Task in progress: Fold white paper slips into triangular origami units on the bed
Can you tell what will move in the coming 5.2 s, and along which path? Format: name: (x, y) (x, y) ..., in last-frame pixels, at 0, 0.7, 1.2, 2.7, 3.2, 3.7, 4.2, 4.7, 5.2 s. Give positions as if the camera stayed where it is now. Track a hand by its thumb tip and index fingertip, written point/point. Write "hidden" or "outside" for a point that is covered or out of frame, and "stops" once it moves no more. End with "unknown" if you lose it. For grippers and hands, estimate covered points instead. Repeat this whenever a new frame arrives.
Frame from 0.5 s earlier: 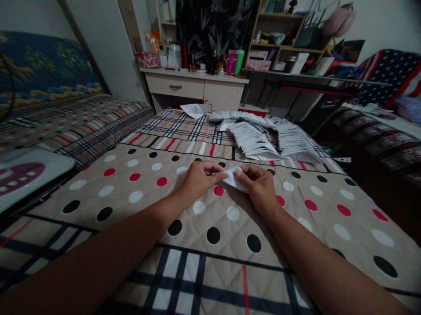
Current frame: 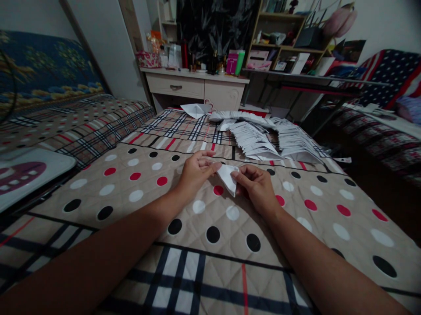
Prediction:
white folded paper triangle: (228, 178) (236, 166) (238, 164) (225, 184) (234, 183) (231, 179) (227, 164) (226, 169) (224, 168)
left hand: (223, 164)/(216, 155) (225, 174)/(226, 165) (225, 170)/(228, 162) (227, 171)/(221, 184) (231, 170)/(219, 186) (225, 160)/(227, 166) (229, 169)/(222, 167) (218, 168)/(220, 170) (218, 166)/(221, 163)
right hand: (232, 171)/(235, 178) (234, 173)/(236, 176) (236, 171)/(234, 171) (227, 169)/(228, 180) (244, 165)/(246, 179) (246, 164)/(243, 177) (242, 164)/(235, 172) (233, 169)/(228, 177) (233, 170)/(226, 179)

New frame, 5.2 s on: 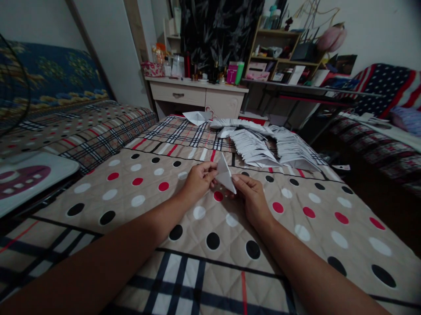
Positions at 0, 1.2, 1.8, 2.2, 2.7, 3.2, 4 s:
white folded paper triangle: (224, 174) (236, 187) (231, 186) (227, 175) (228, 177) (229, 185) (226, 188)
left hand: (219, 172)/(222, 169) (220, 191)/(238, 185) (220, 192)/(226, 195) (222, 185)/(224, 187) (230, 181)/(232, 180) (228, 178)/(230, 179) (225, 180)/(223, 183)
right hand: (232, 177)/(226, 185) (235, 185)/(232, 187) (237, 188)/(235, 189) (235, 178)/(235, 173) (235, 177)/(235, 182) (238, 175)/(235, 182) (232, 179)/(233, 181)

